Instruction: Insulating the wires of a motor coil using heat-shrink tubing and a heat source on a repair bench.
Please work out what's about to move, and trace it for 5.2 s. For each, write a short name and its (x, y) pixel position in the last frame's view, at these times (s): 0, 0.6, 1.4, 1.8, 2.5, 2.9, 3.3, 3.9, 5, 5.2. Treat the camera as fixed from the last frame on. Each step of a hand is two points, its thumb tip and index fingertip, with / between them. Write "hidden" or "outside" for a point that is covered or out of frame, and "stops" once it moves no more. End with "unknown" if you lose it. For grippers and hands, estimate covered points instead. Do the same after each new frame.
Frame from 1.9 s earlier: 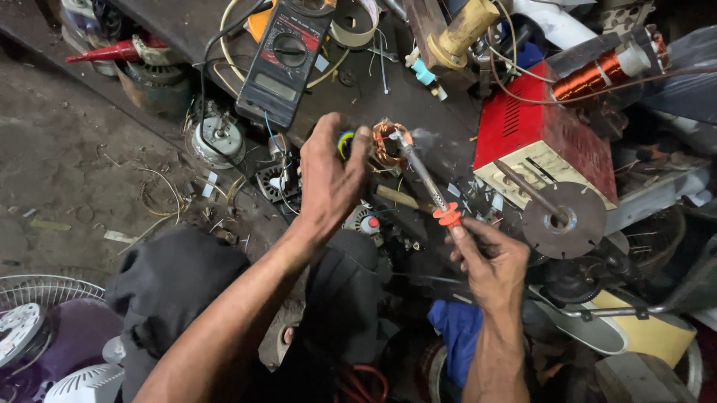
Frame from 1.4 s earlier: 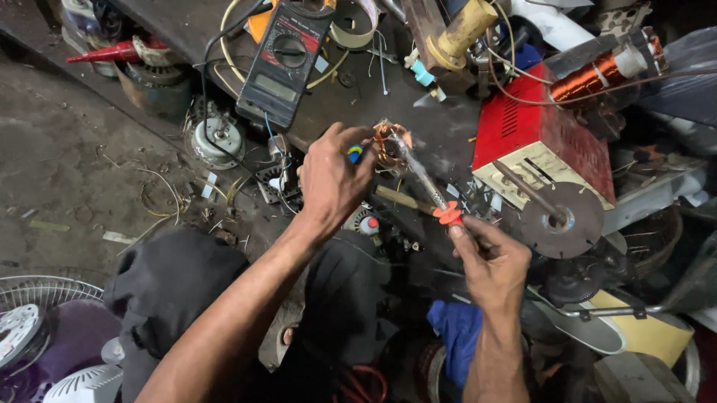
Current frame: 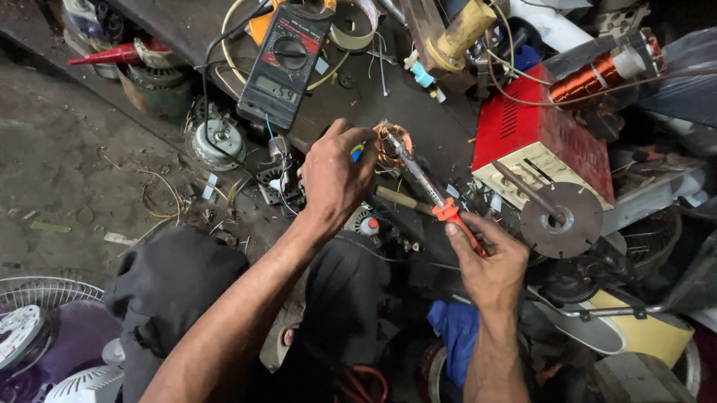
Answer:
orange-handled soldering iron: (437, 199) (439, 200) (440, 201) (439, 201) (441, 201) (441, 201) (441, 202) (441, 202) (465, 210) (451, 206)
yellow and blue solder wire spool: (356, 152) (381, 226) (395, 244) (395, 244) (396, 244) (396, 244) (395, 243) (395, 245) (405, 248) (409, 252)
left hand: (373, 146)/(374, 141) (406, 222)/(409, 216) (411, 248)/(400, 244) (412, 247)/(403, 244) (415, 248)/(401, 244) (414, 247)/(400, 244) (413, 246)/(403, 242) (413, 249)/(409, 244) (407, 250)/(416, 239) (411, 256)/(420, 244)
right hand: (449, 232)/(459, 222) (450, 231)/(460, 220) (449, 233)/(461, 220) (447, 234)/(460, 221) (449, 231)/(461, 220) (448, 233)/(462, 220) (449, 233)/(461, 221) (448, 231)/(461, 220) (455, 246)/(458, 237) (435, 245)/(445, 231)

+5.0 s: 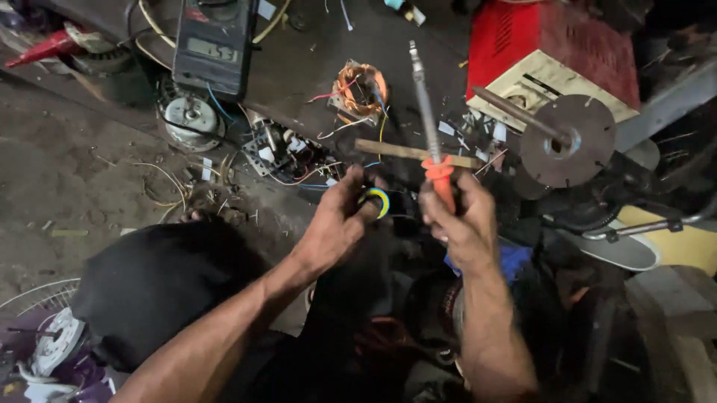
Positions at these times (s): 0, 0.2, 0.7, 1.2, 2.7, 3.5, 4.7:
orange-handled soldering iron: (434, 148) (418, 147) (423, 148) (407, 174) (401, 177) stops
yellow and blue solder wire spool: (375, 204) (379, 208) (319, 200) (273, 163) (309, 147) (296, 152) hidden
left hand: (377, 207)/(386, 192) (381, 213)/(391, 197) (343, 194)/(349, 195) (301, 145)/(304, 166) (330, 139)/(329, 136) (318, 145)/(319, 134) (257, 126)/(270, 137)
right hand: (427, 191)/(432, 179) (406, 194)/(417, 176) (422, 192)/(430, 182) (420, 207)/(434, 189) (418, 210)/(427, 193) (417, 209)/(427, 192) (425, 204)/(425, 191)

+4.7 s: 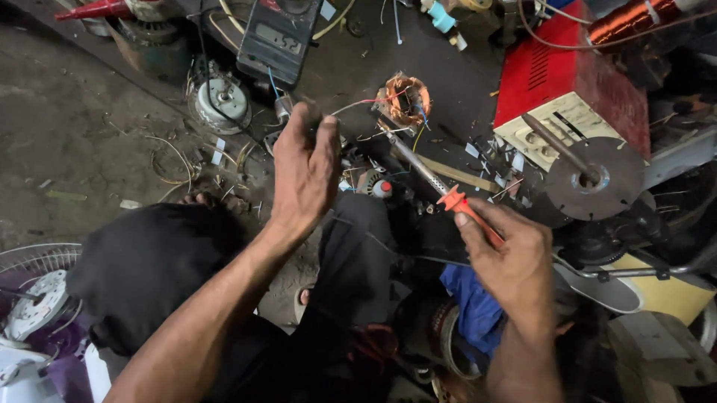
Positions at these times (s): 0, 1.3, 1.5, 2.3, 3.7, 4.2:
left hand: (328, 118)/(334, 131) (353, 135)/(349, 137) (352, 135)/(349, 138) (349, 136)/(349, 140) stops

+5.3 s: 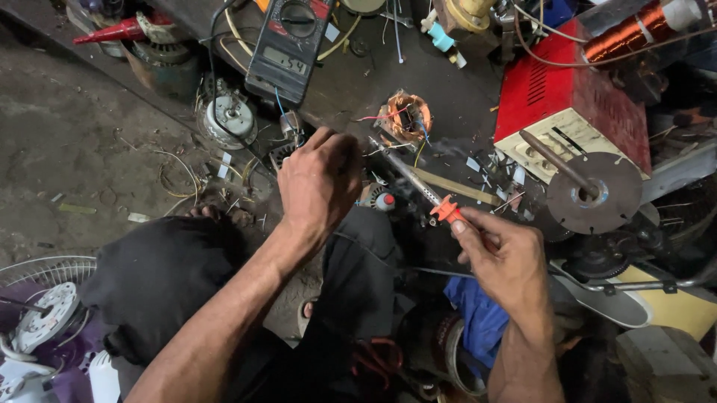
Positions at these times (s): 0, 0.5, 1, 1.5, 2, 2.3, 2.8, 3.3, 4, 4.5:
left hand: (356, 150)/(353, 156) (354, 152)/(354, 155) (356, 150)/(355, 153) (359, 153)/(355, 159) (362, 160)/(358, 158) (363, 158)/(360, 158) (362, 171)/(361, 157) (356, 156)/(352, 151) (373, 164)/(365, 154) (356, 166)/(360, 147)
right hand: (458, 227)/(457, 215) (456, 228)/(455, 216) (457, 230)/(455, 218) (457, 230)/(453, 219) (454, 231)/(455, 217) (456, 232)/(456, 218) (456, 232)/(455, 218) (455, 231)/(454, 217) (461, 232)/(457, 220) (470, 239)/(471, 219)

